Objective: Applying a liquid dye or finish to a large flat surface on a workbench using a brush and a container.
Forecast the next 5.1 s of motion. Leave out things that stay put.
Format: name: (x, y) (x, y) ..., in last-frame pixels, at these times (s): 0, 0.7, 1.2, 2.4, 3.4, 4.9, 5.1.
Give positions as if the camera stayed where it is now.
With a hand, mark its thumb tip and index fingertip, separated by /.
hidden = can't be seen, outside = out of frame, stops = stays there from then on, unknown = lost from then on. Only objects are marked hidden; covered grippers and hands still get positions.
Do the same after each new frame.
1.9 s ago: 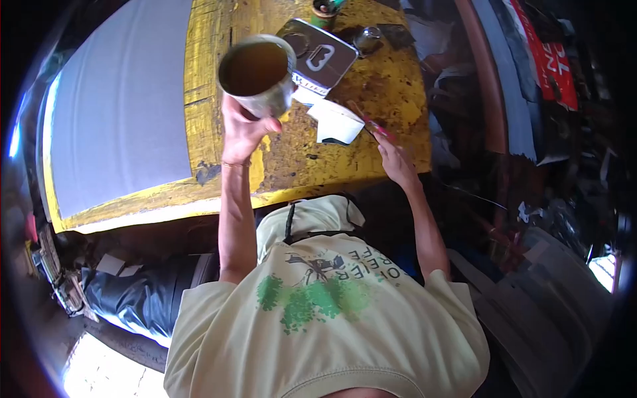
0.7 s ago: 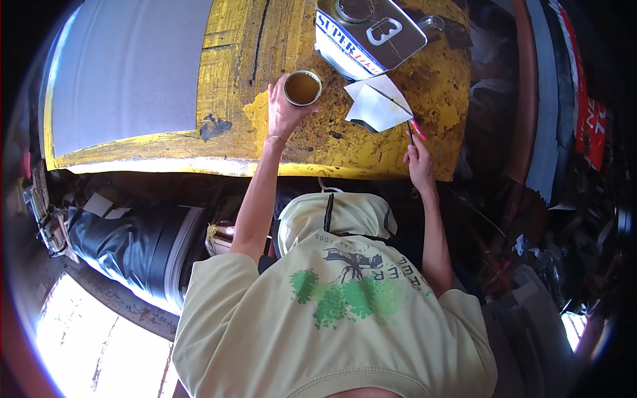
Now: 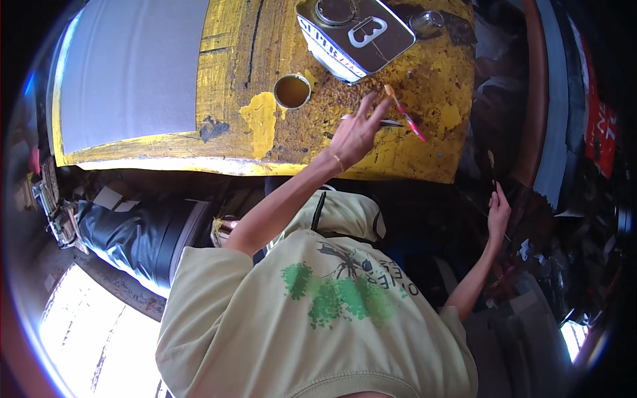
metal cup: (292, 92) (294, 92) (280, 52) outside outside outside outside
T-handled metal rod with a glue-coated tip: (493, 174) (429, 136) (423, 113) (421, 55) outside outside outside
white sheet scrap: (384, 122) (367, 94) stops
left hand: (373, 125)/(385, 103) (303, 106)/(289, 73) (303, 87)/(292, 46) (315, 53)/outside (299, 28)/outside (288, 11)/outside (288, 3)/outside
right hand: (495, 192)/(497, 181) (429, 153)/(426, 139) (433, 113)/(437, 108) (453, 75)/(464, 60) outside unknown

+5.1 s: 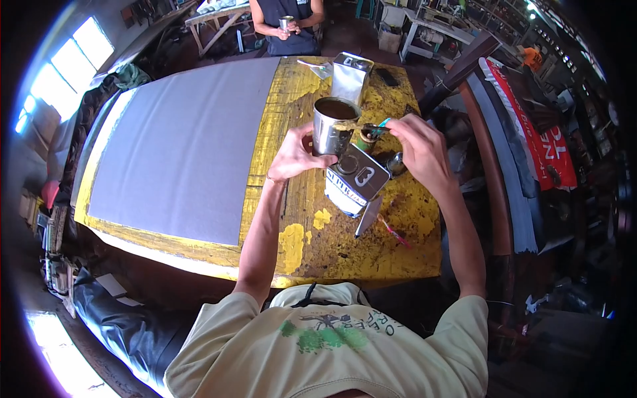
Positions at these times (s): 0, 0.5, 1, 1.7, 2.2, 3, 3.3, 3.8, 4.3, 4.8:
metal cup: (334, 127) (318, 119) (313, 114) (318, 113) (306, 118) (305, 121) (309, 133) (319, 138) (332, 140) (322, 133)
T-handled metal rod with a glue-coated tip: (374, 127) (376, 147) (377, 126) (348, 129) (382, 112) (386, 117) (374, 157) (378, 150) (375, 157) (434, 159)
left hand: (334, 162)/(334, 135) (324, 160)/(324, 127) (318, 149)/(316, 116) (320, 150)/(319, 115) (308, 152)/(304, 104) (299, 151)/(313, 120) (301, 161)/(315, 134) (308, 164)/(324, 138) (311, 169)/(335, 147) (314, 163)/(329, 135)
right hand: (398, 132)/(392, 122) (392, 145)/(393, 141) (391, 128)/(385, 142) (374, 129)/(369, 122) (402, 114)/(399, 114) (394, 116)/(385, 116) (376, 166)/(376, 162) (379, 156)/(374, 157) (384, 160)/(382, 154) (428, 168)/(422, 163)

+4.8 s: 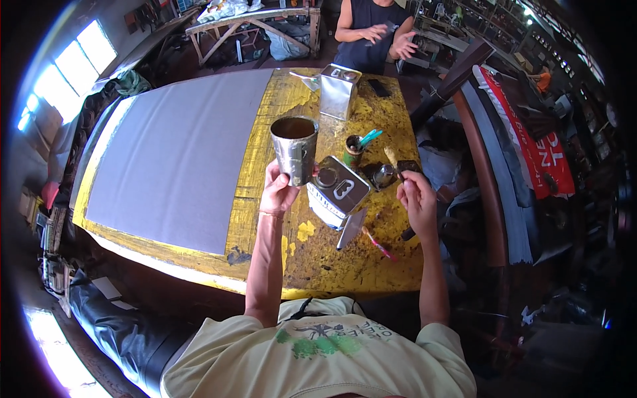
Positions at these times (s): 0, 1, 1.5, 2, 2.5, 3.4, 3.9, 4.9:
metal cup: (295, 149) (316, 139) (291, 133) (290, 116) (299, 116) (305, 135) (303, 139) (326, 145)
T-handled metal rod with a glue-coated tip: (399, 173) (398, 197) (401, 204) (404, 212) stops
black pad with a glue-crusted face: (367, 51) (367, 51) (367, 51) (384, 88) (381, 120) (433, 115) (460, 124) (464, 154)
left hand: (285, 179)/(304, 151) (308, 167)/(319, 136) (296, 162)/(292, 127) (300, 144)/(293, 111) (319, 154)/(299, 128) (312, 164)/(302, 131) (315, 168)/(295, 133) (341, 180)/(308, 131)
right hand: (405, 182)/(399, 176) (398, 201)/(398, 198) (361, 89)/(352, 99) (364, 116)/(361, 112) (331, 167)/(335, 133) (375, 138)/(369, 114) (416, 142)/(405, 119) (380, 188)/(378, 133)

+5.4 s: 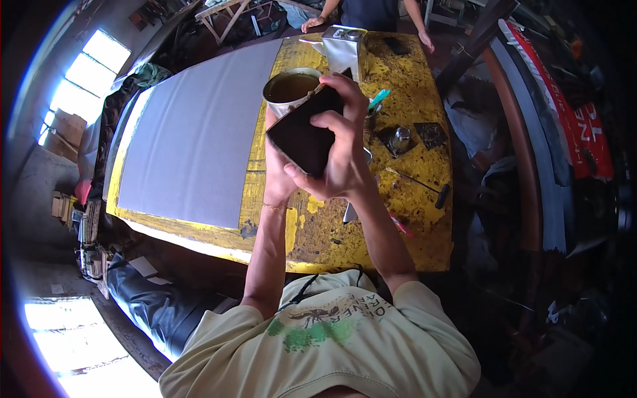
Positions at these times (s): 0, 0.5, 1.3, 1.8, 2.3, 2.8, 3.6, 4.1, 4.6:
metal cup: (290, 95) (298, 106) (312, 111) (292, 121) (283, 128) (290, 125) (299, 125) (284, 121) (280, 130)
black pad with a glue-crusted face: (307, 131) (331, 128) (360, 143) (345, 137) (354, 139) (352, 153) (397, 149) (333, 157) (338, 147)
left hand: (320, 141)/(293, 98) (324, 147)/(291, 95) (337, 153)/(282, 99) (306, 155)/(286, 107) (288, 159)/(282, 112) (313, 162)/(273, 108) (319, 167)/(289, 111) (310, 165)/(280, 114) (288, 165)/(269, 116)
right hand: (295, 164)/(322, 110) (307, 164)/(336, 104) (339, 179)/(378, 125) (339, 172)/(356, 115) (352, 174)/(364, 107) (357, 185)/(371, 132) (384, 176)/(403, 128) (315, 182)/(335, 145) (351, 157)/(343, 123)

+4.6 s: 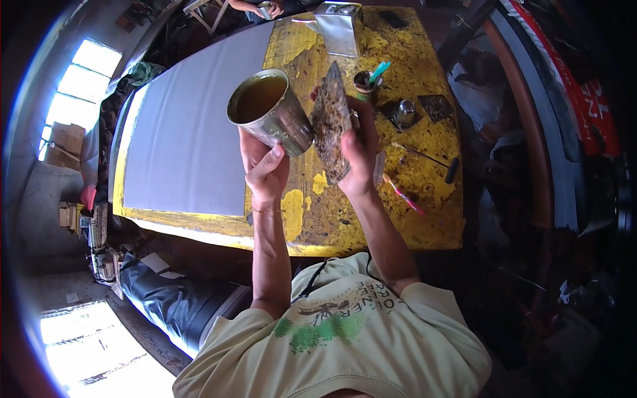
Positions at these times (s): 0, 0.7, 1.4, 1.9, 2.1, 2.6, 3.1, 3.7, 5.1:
metal cup: (270, 110) (227, 134) (254, 124) (241, 128) (249, 127) (265, 118) (273, 136) (284, 126) (272, 84)
T-handled metal rod with a glue-coated tip: (425, 156) (425, 156) (425, 156) (425, 156) (425, 156) (425, 156) (425, 156) (423, 145) (284, 47)
black pad with a glue-crusted face: (332, 121) (256, 104) (303, 90) (269, 110) (328, 75) (340, 71) (450, 111) (439, 128) (439, 128)
left hand: (281, 147)/(257, 98) (280, 155)/(253, 116) (287, 157)/(254, 111) (300, 150)/(273, 115) (262, 160)/(253, 108) (283, 152)/(258, 110) (294, 163)/(271, 112) (295, 165)/(284, 110) (304, 120)/(275, 71)
right hand: (347, 130)/(336, 95) (254, 153)/(272, 78) (344, 125)/(306, 54) (267, 168)/(274, 91) (393, 52)/(328, 30) (343, 126)/(343, 53) (474, 135)/(476, 131) (427, 156)/(428, 152) (425, 57)/(418, 48)

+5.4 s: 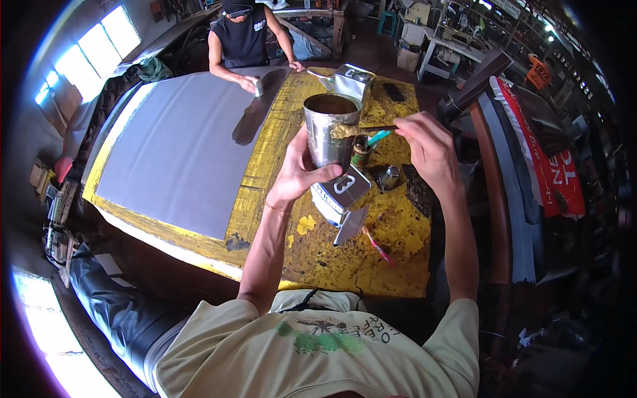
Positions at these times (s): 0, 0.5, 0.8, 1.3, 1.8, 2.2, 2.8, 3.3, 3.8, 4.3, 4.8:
metal cup: (330, 131) (321, 133) (326, 134) (320, 137) (310, 127) (311, 126) (314, 121) (313, 121) (289, 125) (251, 123) (239, 128)
T-handled metal rod with a glue-coated tip: (380, 128) (389, 131) (376, 119) (406, 135) (378, 114) (407, 117) (369, 119) (365, 148) (352, 95) (202, 133) (125, 153)
left hand: (342, 171)/(332, 119) (332, 171)/(330, 123) (334, 176)/(332, 126) (324, 180)/(328, 126) (310, 169)/(325, 118) (312, 169)/(321, 110) (306, 155)/(326, 105) (297, 155)/(321, 108) (268, 154)/(297, 115) (223, 148)/(260, 112) (209, 149)/(242, 114)
right hand: (406, 128)/(400, 124) (403, 135)/(402, 131) (392, 129)/(387, 121) (397, 143)/(405, 139) (386, 126)/(382, 124) (398, 148)/(405, 134) (378, 123)/(371, 120) (377, 147)/(373, 144) (378, 105)/(369, 108) (300, 127)/(300, 126) (272, 149)/(276, 159)

